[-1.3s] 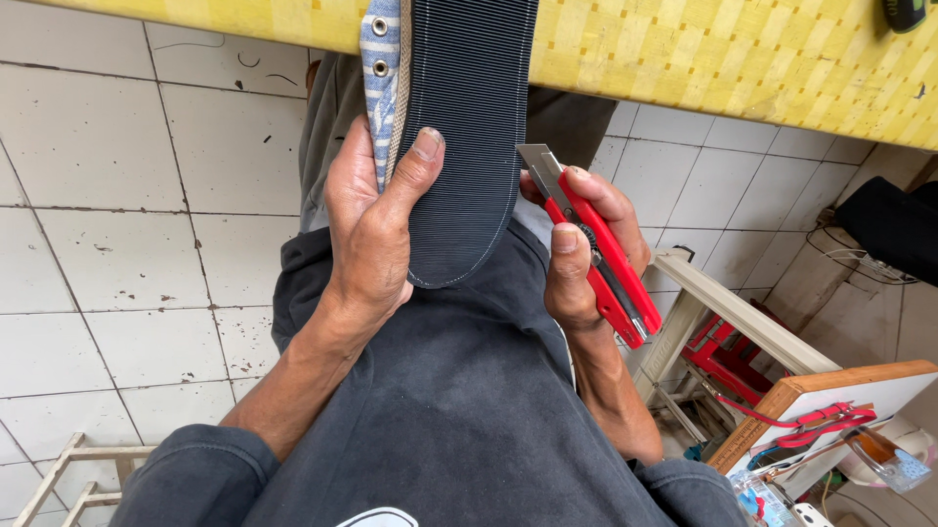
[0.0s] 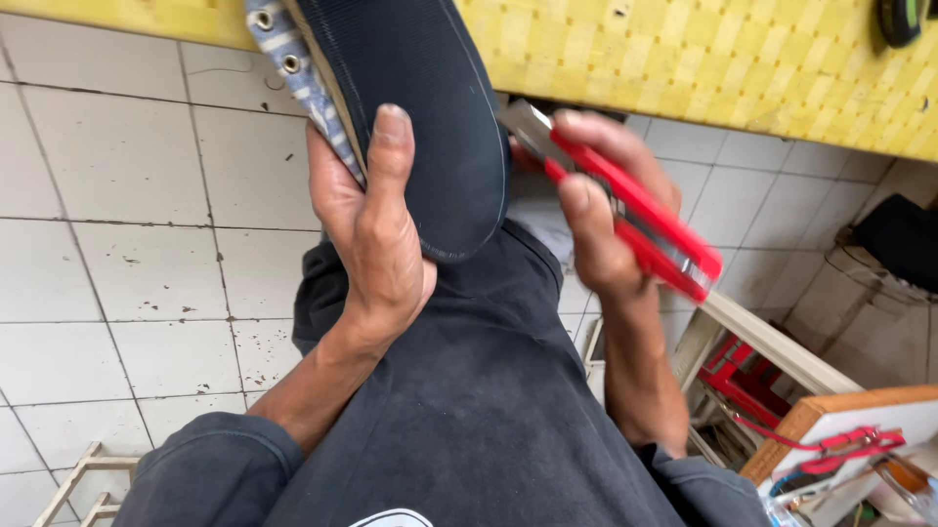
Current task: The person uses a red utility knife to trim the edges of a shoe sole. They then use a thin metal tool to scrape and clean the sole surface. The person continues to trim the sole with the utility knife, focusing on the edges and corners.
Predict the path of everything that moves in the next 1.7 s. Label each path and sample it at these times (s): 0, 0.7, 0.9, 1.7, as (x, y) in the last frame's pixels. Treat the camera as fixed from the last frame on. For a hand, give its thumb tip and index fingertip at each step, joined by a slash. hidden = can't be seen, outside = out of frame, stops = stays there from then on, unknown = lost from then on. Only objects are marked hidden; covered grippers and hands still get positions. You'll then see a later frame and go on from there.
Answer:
striped shoe with black sole: (403, 102) (373, 58) (370, 63) (387, 71)
red utility knife: (619, 202) (612, 122) (601, 132) (599, 154)
left hand: (393, 117)/(358, 68) (377, 77)/(377, 60) (366, 70)/(372, 46) (357, 61)/(365, 56)
right hand: (567, 181)/(563, 126) (564, 98)/(530, 53) (546, 105)/(531, 50) (545, 137)/(533, 83)

